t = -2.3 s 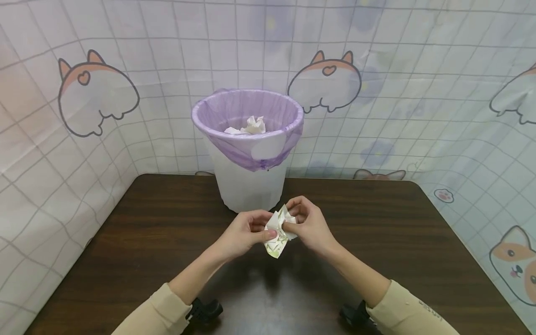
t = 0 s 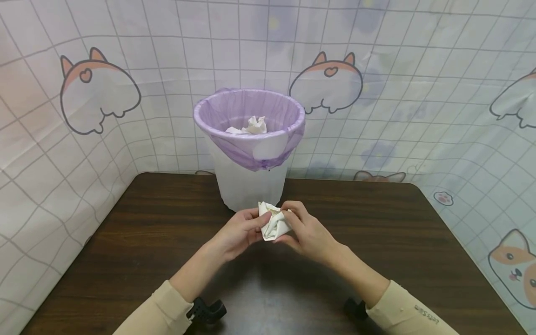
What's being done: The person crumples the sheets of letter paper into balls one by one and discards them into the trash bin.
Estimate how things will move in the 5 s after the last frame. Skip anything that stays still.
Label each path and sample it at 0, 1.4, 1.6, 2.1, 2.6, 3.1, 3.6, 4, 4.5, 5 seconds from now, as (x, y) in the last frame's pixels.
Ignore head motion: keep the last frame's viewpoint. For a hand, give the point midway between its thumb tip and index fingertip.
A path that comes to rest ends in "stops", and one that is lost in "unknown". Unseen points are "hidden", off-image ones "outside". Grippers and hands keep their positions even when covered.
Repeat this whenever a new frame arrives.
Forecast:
crumpled sheet of white and green letter paper: (273, 221) (276, 211) (277, 209) (280, 209) (280, 208) (278, 208) (277, 209) (279, 209) (279, 219) (278, 222)
left hand: (273, 213) (273, 217) (273, 215) (277, 212) (276, 209) (275, 211) (274, 211) (268, 202) (272, 215) (272, 221)
right hand: (276, 225) (279, 213) (280, 208) (281, 211) (282, 211) (281, 211) (280, 212) (285, 212) (282, 216) (279, 219)

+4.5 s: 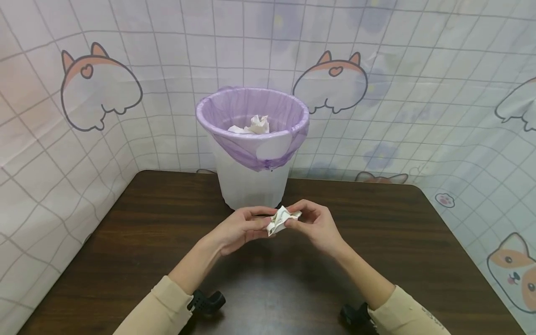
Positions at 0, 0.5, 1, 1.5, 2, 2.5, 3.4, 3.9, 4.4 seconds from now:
crumpled sheet of white and green letter paper: (281, 220) (280, 223) (280, 226) (279, 218) (279, 211) (281, 211) (286, 212) (296, 210) (310, 200)
left hand: (274, 215) (275, 222) (274, 224) (274, 219) (273, 214) (277, 214) (279, 219) (257, 198) (205, 137)
right hand: (284, 217) (281, 220) (280, 216) (282, 213) (279, 209) (279, 209) (285, 209) (297, 207) (310, 197)

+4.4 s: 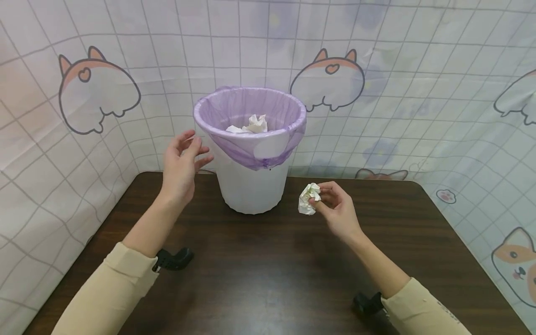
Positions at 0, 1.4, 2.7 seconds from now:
crumpled sheet of white and green letter paper: (309, 198) (322, 156) hidden
left hand: (202, 137) (205, 121) unknown
right hand: (309, 195) (322, 151) unknown

